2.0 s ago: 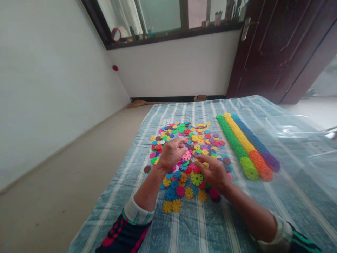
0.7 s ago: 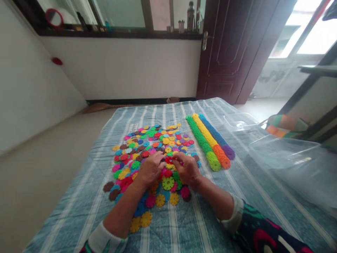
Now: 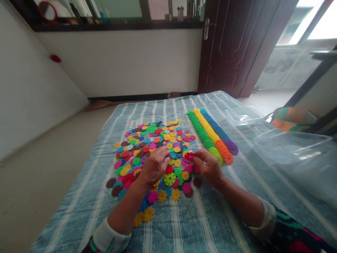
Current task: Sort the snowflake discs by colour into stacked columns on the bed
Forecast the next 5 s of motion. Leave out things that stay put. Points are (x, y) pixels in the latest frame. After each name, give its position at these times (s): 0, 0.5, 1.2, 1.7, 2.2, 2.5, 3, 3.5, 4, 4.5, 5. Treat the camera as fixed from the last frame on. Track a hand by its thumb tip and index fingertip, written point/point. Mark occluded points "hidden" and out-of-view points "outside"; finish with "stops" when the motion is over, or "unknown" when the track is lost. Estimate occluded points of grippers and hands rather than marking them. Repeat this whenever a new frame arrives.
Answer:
left hand: (168, 158)/(172, 154) (171, 162)/(171, 152) (163, 159)/(160, 152) (156, 159)/(158, 157) (154, 159)/(157, 158) (164, 160)/(167, 155) (176, 151)/(173, 145) (159, 152)/(158, 152) (156, 138)/(157, 135) (162, 147)/(161, 147) (164, 152)/(163, 149)

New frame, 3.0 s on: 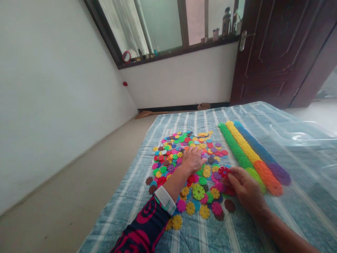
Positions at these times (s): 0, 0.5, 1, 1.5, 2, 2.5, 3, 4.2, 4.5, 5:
red snowflake disc: (224, 172) (223, 172) (222, 172) (222, 172) (222, 172) (223, 172) (221, 173) (286, 169) (287, 173) (284, 172)
left hand: (206, 160)/(203, 154) (190, 159)/(188, 158) (188, 145)/(189, 142) (193, 155)/(191, 154) (195, 159)/(194, 156) (194, 157)/(193, 159) (184, 138)/(184, 138) (211, 173)/(211, 173) (212, 175)/(212, 175) (211, 175)/(212, 175)
right hand: (227, 175)/(227, 174) (226, 174)/(226, 174) (225, 174)/(225, 175) (225, 175)/(222, 175) (225, 174)/(223, 175) (226, 175)/(224, 175) (224, 176)/(223, 179) (294, 171)/(286, 171) (296, 174)/(289, 175) (287, 179)/(284, 168)

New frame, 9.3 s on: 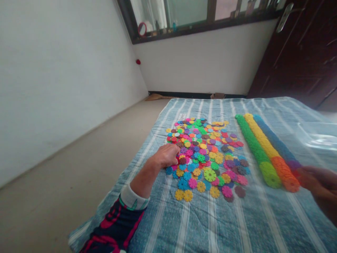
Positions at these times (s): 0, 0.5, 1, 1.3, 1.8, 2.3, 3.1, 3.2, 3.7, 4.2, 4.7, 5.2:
red snowflake disc: hidden (180, 150) (242, 179) (245, 181) (311, 173) (297, 171) (299, 176) stops
left hand: (174, 162)/(176, 161) (178, 150)/(181, 151) (236, 176)/(237, 181) (245, 180)/(243, 186) (238, 175)/(237, 180) (236, 175)/(235, 182) (206, 155)/(206, 155) (201, 153)/(201, 151) (198, 149)/(198, 145) (199, 149)/(198, 144) (167, 138)/(166, 140) (169, 141)/(169, 141)

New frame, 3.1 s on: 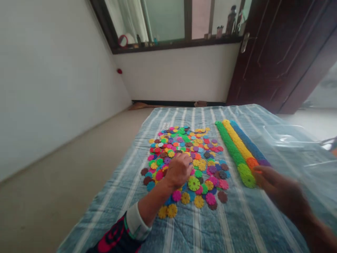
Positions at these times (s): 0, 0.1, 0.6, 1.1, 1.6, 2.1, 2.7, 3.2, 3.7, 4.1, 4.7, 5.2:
red snowflake disc: hidden hidden hidden hidden hidden (153, 153) (155, 150) (178, 152) (208, 174) (267, 158) (273, 173) (271, 172)
left hand: (190, 165)/(191, 165) (186, 164)/(186, 162) (183, 160)/(183, 155) (184, 159)/(183, 154) (151, 151)/(150, 153) (153, 154)/(153, 154) (155, 151)/(152, 152) (178, 153)/(176, 156) (207, 176)/(204, 182) (206, 172)/(203, 179) (206, 174)/(204, 180) (205, 175)/(204, 181)
right hand: (255, 175)/(251, 171) (241, 179)/(237, 176) (201, 195)/(197, 188) (203, 195)/(199, 191) (205, 193)/(199, 191) (207, 192)/(199, 192) (206, 192)/(200, 191) (211, 185)/(205, 180) (212, 176)/(209, 180) (271, 157)/(266, 161) (281, 175)/(273, 170) (274, 177)/(272, 171)

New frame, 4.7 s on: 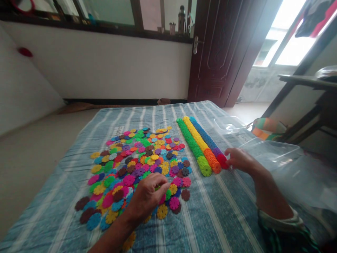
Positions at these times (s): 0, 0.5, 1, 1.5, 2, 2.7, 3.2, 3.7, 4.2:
red snowflake disc: hidden hidden hidden hidden hidden hidden (129, 195) (133, 198) (140, 197)
left hand: (168, 183)/(167, 191) (168, 184)/(167, 192) (166, 183)/(165, 191) (163, 188)/(162, 190) (130, 178)/(138, 173) (113, 166)/(115, 166) (108, 169)/(110, 170) stops
right hand: (229, 162)/(224, 159) (226, 164)/(224, 159) (225, 163)/(224, 159) (228, 161)/(228, 156) (176, 186)/(177, 190) (150, 185)/(146, 179) (132, 222)/(131, 217) (130, 209)/(138, 211) (139, 203)/(137, 195)

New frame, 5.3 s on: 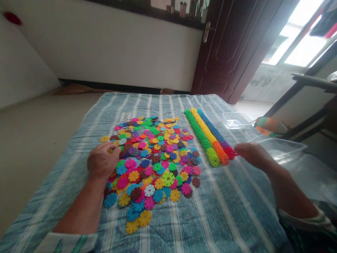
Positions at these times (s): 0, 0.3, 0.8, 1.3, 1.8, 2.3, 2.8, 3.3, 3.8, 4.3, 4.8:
left hand: (118, 148)/(117, 149) (118, 148)/(117, 149) (117, 150)/(118, 151) (119, 153)/(121, 155) (117, 152)/(120, 152) stops
right hand: (238, 150)/(236, 155) (234, 152)/(230, 154) (232, 158)/(229, 152) (198, 168)/(195, 165) (138, 174)/(137, 168) (166, 179)/(161, 174) (144, 221)/(140, 206) (154, 201)/(149, 190) (169, 174)/(171, 169) (158, 193)/(153, 189) (145, 224)/(144, 221)

